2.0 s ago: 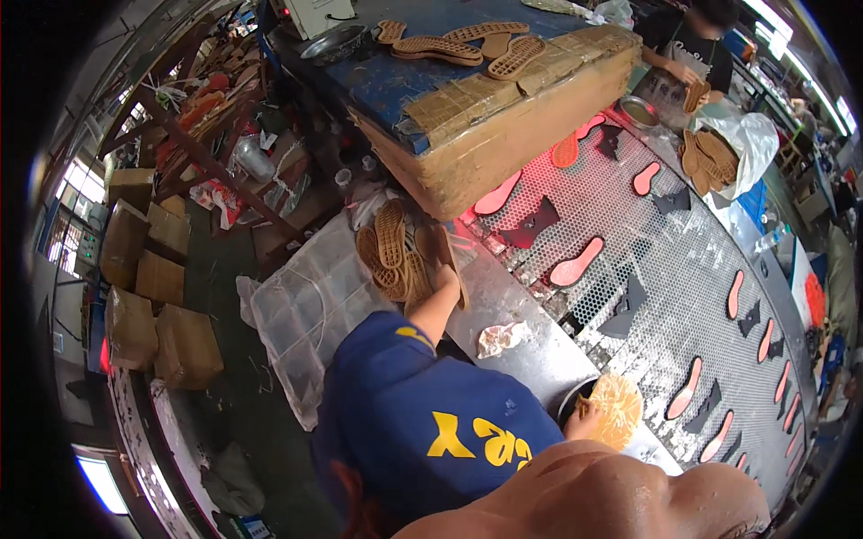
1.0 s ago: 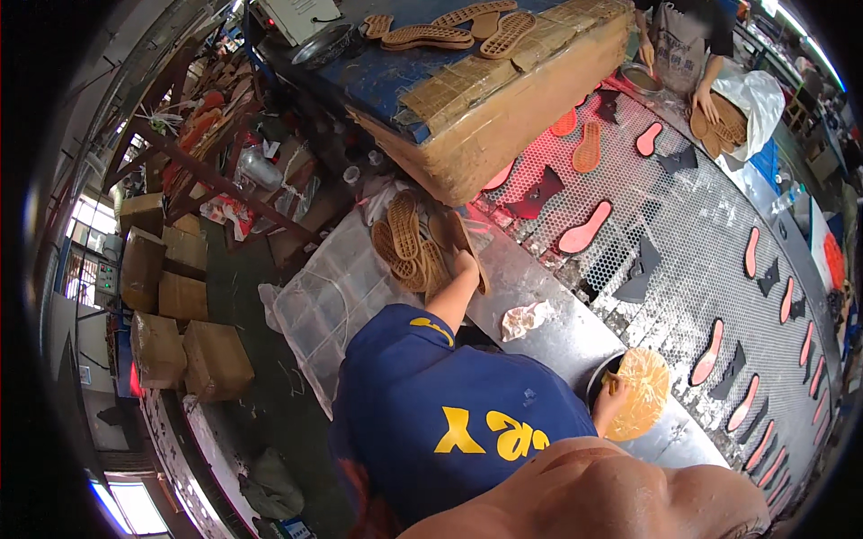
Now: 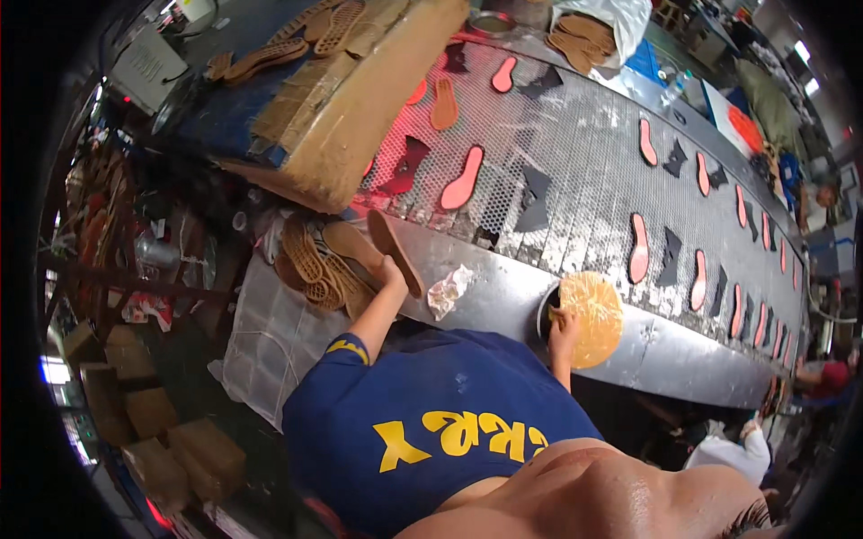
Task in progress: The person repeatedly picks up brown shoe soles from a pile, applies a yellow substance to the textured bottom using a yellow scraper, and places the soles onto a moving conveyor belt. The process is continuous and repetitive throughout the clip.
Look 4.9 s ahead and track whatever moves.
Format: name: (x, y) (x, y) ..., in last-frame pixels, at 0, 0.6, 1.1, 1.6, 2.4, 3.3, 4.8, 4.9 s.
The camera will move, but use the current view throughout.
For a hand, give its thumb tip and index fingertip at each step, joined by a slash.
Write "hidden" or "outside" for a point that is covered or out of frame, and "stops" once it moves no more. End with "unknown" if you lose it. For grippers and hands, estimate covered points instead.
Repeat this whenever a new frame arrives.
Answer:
brown rubber shoe sole: (394, 253) (480, 258) (508, 284) (542, 302) (528, 304) (523, 303) (528, 339) (529, 331)
yellow scraper brush: (556, 314) (554, 318) (593, 303) (604, 290) (546, 331) (538, 334) (566, 345) (619, 331)
left hand: (390, 253)/(400, 248) (466, 250)/(496, 251) (496, 260)/(527, 277) (519, 272)/(557, 301) (504, 260)/(545, 292) (504, 257)/(550, 283) (523, 284)/(566, 326) (521, 280)/(561, 316)
right hand: (557, 318)/(558, 312) (554, 323)/(556, 317) (611, 313)/(609, 303) (596, 301)/(609, 300) (535, 346)/(557, 335) (527, 346)/(548, 336) (589, 350)/(593, 341) (633, 341)/(638, 330)

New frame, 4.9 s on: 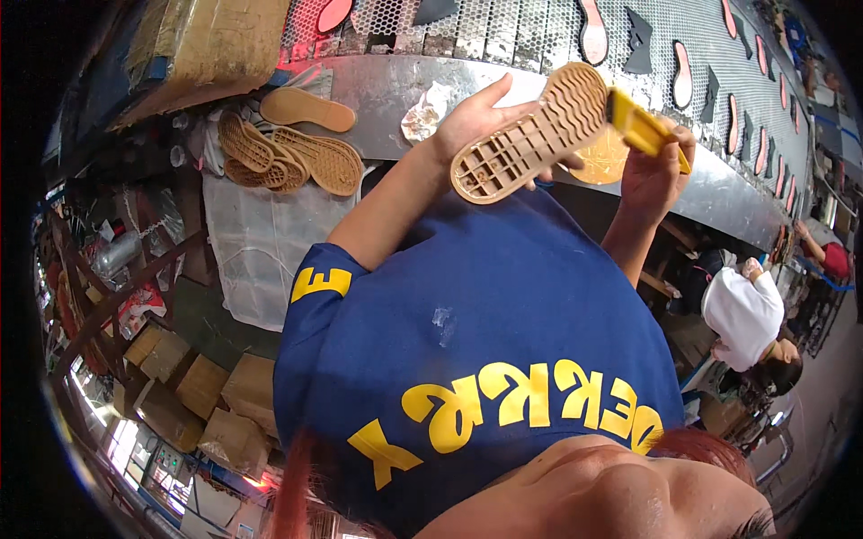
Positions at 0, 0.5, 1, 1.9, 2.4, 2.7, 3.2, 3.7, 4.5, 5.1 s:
brown rubber shoe sole: (531, 136) (441, 56) (439, 41) (491, 43) (453, 65) (427, 67) (428, 74) (391, 78) (400, 82) (440, 93)
yellow scraper brush: (646, 131) (569, 135) (573, 131) (574, 141) hidden hidden hidden (541, 124) (577, 104) (570, 77)
left hand: (507, 74)/(567, 114) (411, 52)/(463, 47) (412, 43)/(457, 26) (510, 65)/(491, 27) (482, 98)/(474, 54) (438, 85)/(439, 45) (438, 87)/(437, 52) (419, 77)/(408, 40) (434, 82)/(428, 32) (496, 103)/(458, 43)
right hand: (665, 143)/(668, 131) (576, 136)/(579, 130) (571, 132)/(570, 123) (569, 143)/(569, 134) (549, 144)/(546, 137) (532, 139)/(531, 131) (532, 138)/(530, 131) (544, 134)/(543, 127) (597, 114)/(587, 107) (566, 115)/(585, 92)

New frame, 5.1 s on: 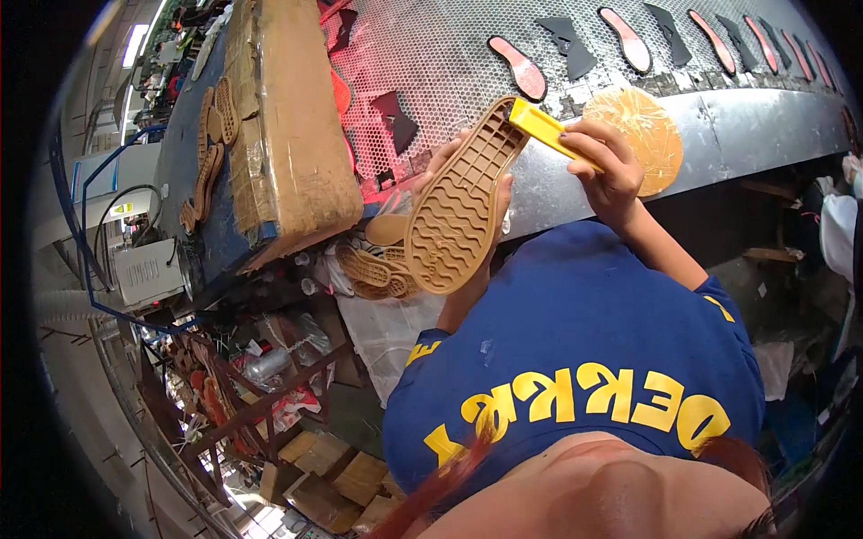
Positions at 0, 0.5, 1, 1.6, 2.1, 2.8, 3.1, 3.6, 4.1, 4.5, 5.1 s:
brown rubber shoe sole: (467, 195) (474, 199) (477, 193) (485, 178) (487, 187) (496, 193) (499, 196) (486, 192) (456, 192) (470, 188) (476, 193)
yellow scraper brush: (549, 132) (529, 162) (489, 204) (478, 230) (477, 213) (479, 236) (491, 238) (531, 156) (561, 120) (509, 203) (509, 173)
left hand: (512, 181)/(457, 154) (517, 175)/(491, 134) (441, 173)/(464, 135) (527, 165)/(472, 132) (528, 180)/(477, 139) (512, 205)/(499, 148) (474, 185)/(486, 141) (533, 202)/(504, 155) (409, 157)/(474, 131) (424, 157)/(491, 142) (429, 163)/(493, 147)
right hand: (561, 165)/(568, 136) (552, 198)/(552, 164) (519, 252)/(518, 211) (519, 279)/(511, 235) (521, 272)/(508, 221) (525, 281)/(511, 243) (543, 281)/(525, 240) (563, 164)/(572, 149) (582, 121)/(574, 107) (518, 196)/(500, 187) (517, 175)/(501, 165)

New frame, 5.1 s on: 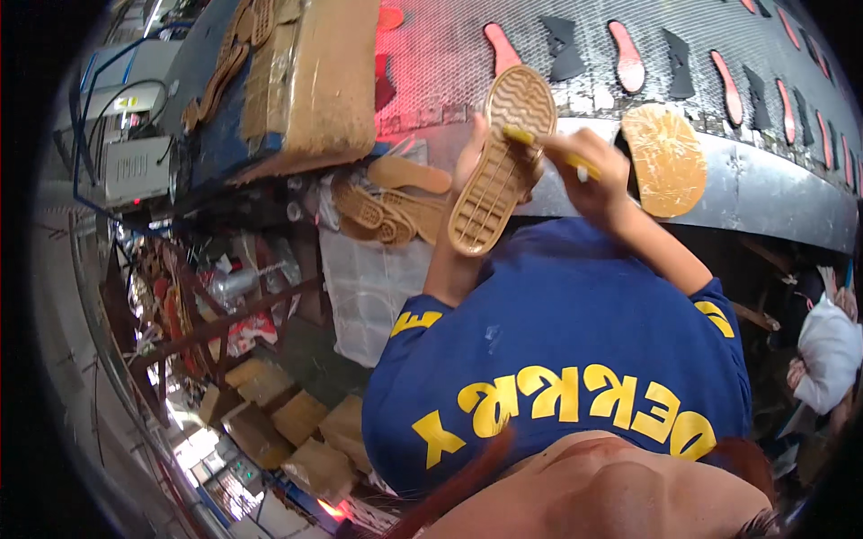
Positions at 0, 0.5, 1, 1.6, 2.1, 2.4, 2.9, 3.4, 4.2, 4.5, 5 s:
brown rubber shoe sole: (502, 159) (500, 152) outside (407, 10) stops
brown rubber shoe sole: (409, 175) (409, 175) (409, 175) (409, 175) (409, 170) (468, 149) (496, 129) (530, 138) (579, 132) (586, 133) (571, 133)
yellow scraper brush: (547, 148) (521, 174) (633, 124) (662, 153) (658, 169) (659, 177) (640, 167) (642, 160) (634, 85) (629, 79) (585, 103)
left hand: (464, 115)/(535, 119) (467, 111)/(530, 108) outside (451, 178)/(424, 168) (451, 166)/(402, 173) (461, 170)/(471, 145) (501, 186)/(508, 143) (505, 162)/(527, 134) (541, 175)/(570, 131) (556, 190)/(566, 133) (511, 171)/(557, 135)
right hand: (554, 153)/(544, 138) (531, 183)/(516, 167) (643, 125)/(640, 114) (670, 152)/(670, 145) (664, 167)/(662, 160) (660, 177)/(662, 170) (632, 179)/(629, 172) (657, 163)/(653, 155) (622, 119)/(641, 94) (616, 118)/(632, 93) (596, 156)/(606, 126)

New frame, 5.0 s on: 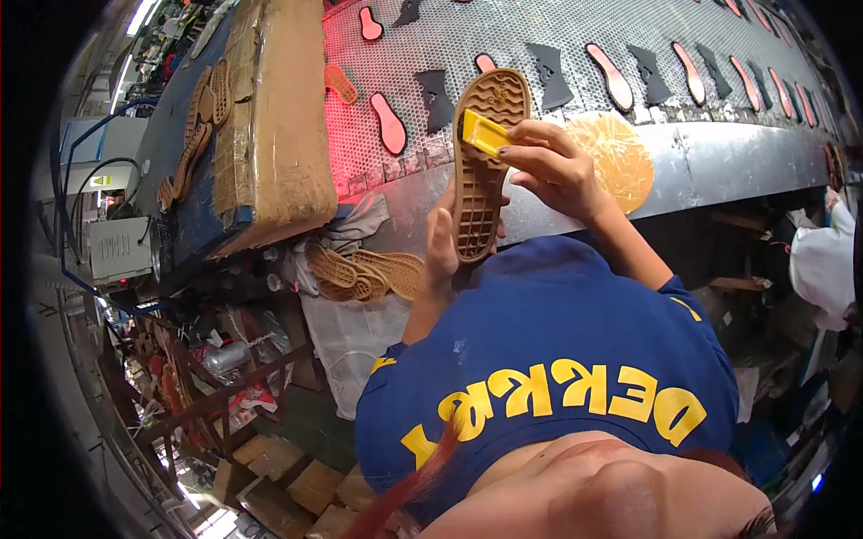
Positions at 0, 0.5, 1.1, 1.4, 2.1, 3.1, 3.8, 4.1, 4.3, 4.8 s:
brown rubber shoe sole: (483, 164) (474, 164) (446, 185) (448, 194) (451, 211) (473, 177) (601, 147) (608, 148) (632, 145) (682, 154)
yellow scraper brush: (488, 136) (466, 222) (456, 235) (460, 245) (491, 220) (573, 179) (545, 141) (547, 145) (541, 166) (504, 190)
left hand: (437, 208)/(478, 169) (401, 188)/(451, 167) (392, 195)/(456, 173) (387, 198)/(460, 179) (404, 181)/(489, 185) (463, 213)/(410, 168) (486, 253)/(413, 193) (487, 254)/(416, 196) (489, 251)/(416, 185) (504, 227)/(450, 168)
right hand: (509, 178)/(509, 150) (498, 249)/(493, 233) (485, 265)/(482, 244) (488, 265)/(483, 250) (529, 206)/(520, 209) (582, 178)/(579, 171) (577, 161)/(560, 149) (578, 169)/(563, 157) (574, 187)/(561, 173) (531, 239)/(526, 209)

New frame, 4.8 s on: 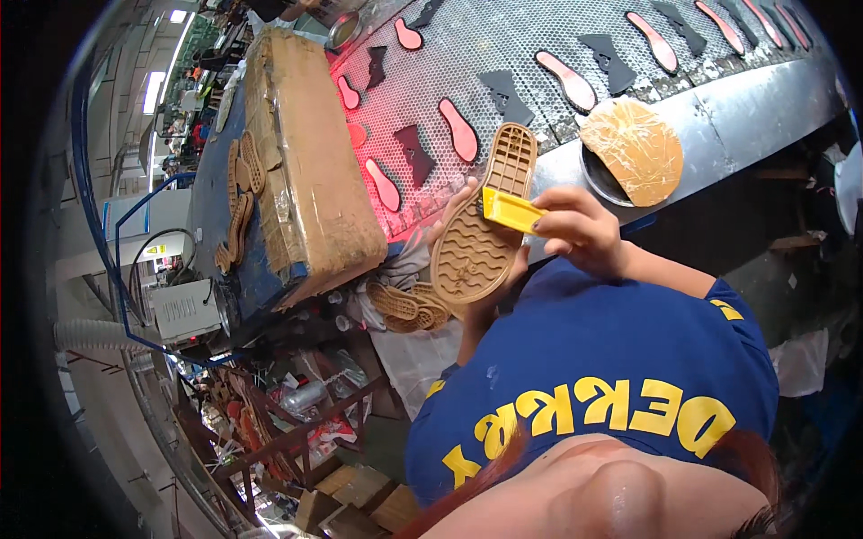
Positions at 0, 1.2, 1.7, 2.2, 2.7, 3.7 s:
brown rubber shoe sole: (487, 216) (506, 206) (481, 216) (424, 212) (421, 242) (426, 231)
yellow scraper brush: (514, 212) (485, 253) (489, 231) (504, 190) (525, 177) (537, 165)
left hand: (529, 243)/(464, 199) (460, 210)/(486, 181) (493, 248)/(463, 199) (398, 237)/(408, 203) (380, 244)/(401, 210) (392, 230)/(405, 193)
right hand: (547, 254)/(540, 224) (526, 297)/(516, 261) (526, 259)/(526, 240) (512, 205)/(523, 192) (542, 180)/(541, 162) (550, 164)/(542, 151)

